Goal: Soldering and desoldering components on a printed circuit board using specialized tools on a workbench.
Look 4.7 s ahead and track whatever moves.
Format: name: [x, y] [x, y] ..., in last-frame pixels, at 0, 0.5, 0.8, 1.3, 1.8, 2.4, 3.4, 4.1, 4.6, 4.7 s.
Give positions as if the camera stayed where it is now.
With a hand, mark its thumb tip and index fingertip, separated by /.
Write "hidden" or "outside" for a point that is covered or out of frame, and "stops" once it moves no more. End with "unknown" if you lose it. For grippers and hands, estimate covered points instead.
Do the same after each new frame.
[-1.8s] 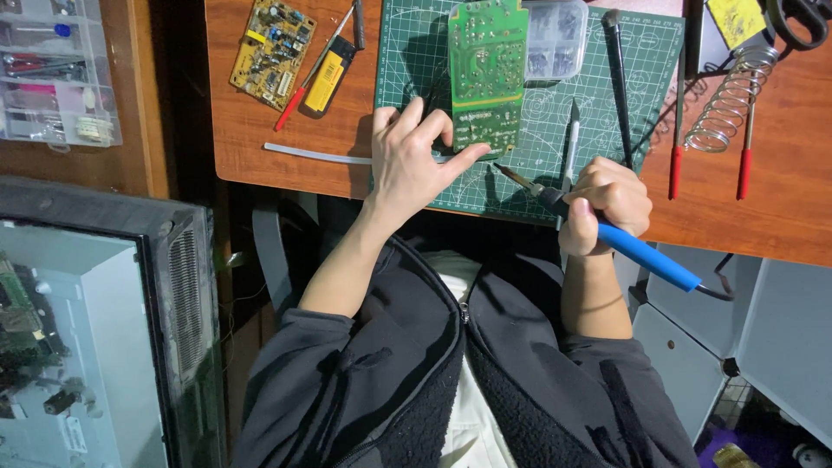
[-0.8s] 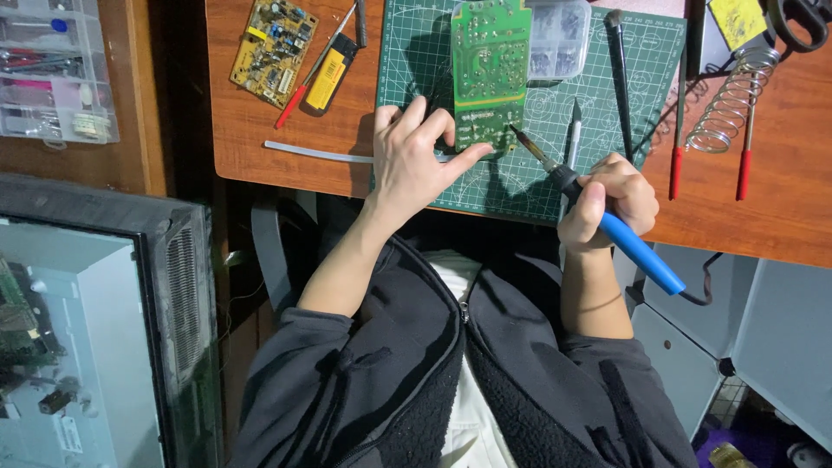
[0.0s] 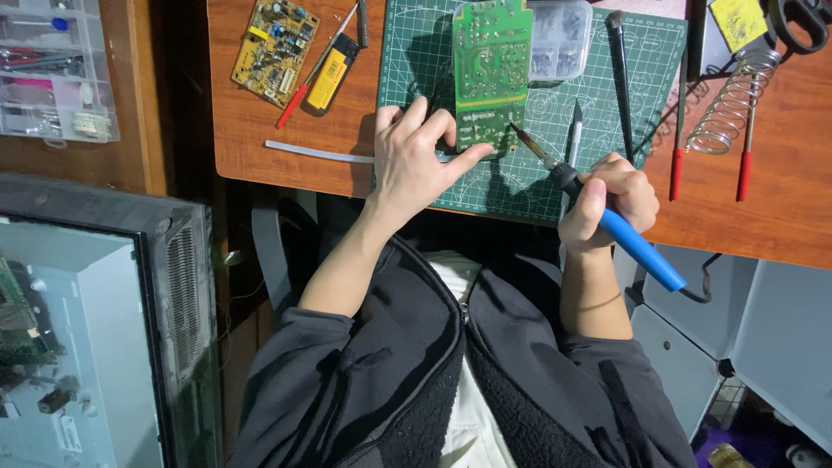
right hand: [593, 181]/[584, 188] [603, 186]/[592, 193] [612, 190]/[598, 198] [615, 189]/[599, 200] [620, 196]/[599, 200] [607, 193]/[590, 199] [608, 195]/[593, 202] [602, 192]/[589, 200] [598, 193]/[584, 198] [594, 193]/[581, 198]

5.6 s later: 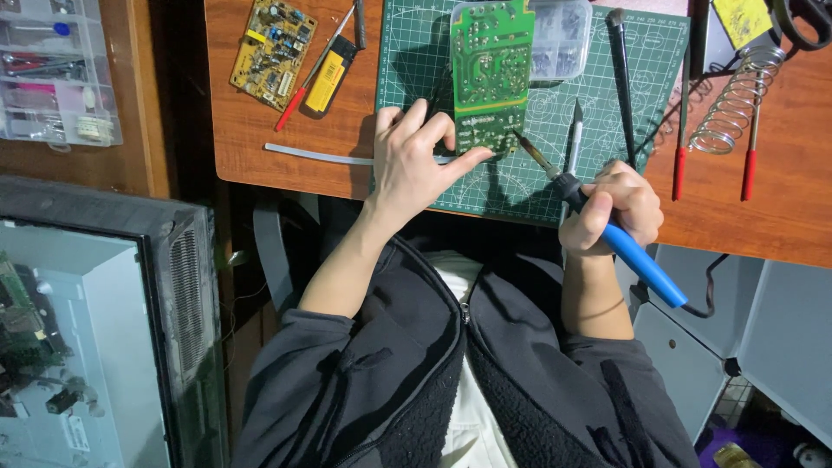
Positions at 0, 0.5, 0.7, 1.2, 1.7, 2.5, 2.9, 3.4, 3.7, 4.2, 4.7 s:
right hand: [597, 194]/[586, 202] [597, 190]/[584, 196] [601, 193]/[586, 198] [594, 192]/[581, 197] [591, 192]/[580, 194] [594, 192]/[583, 191] [594, 190]/[581, 192] [614, 197]/[600, 200] [624, 198]/[607, 202] [586, 189]/[576, 193] [591, 192]/[581, 194]

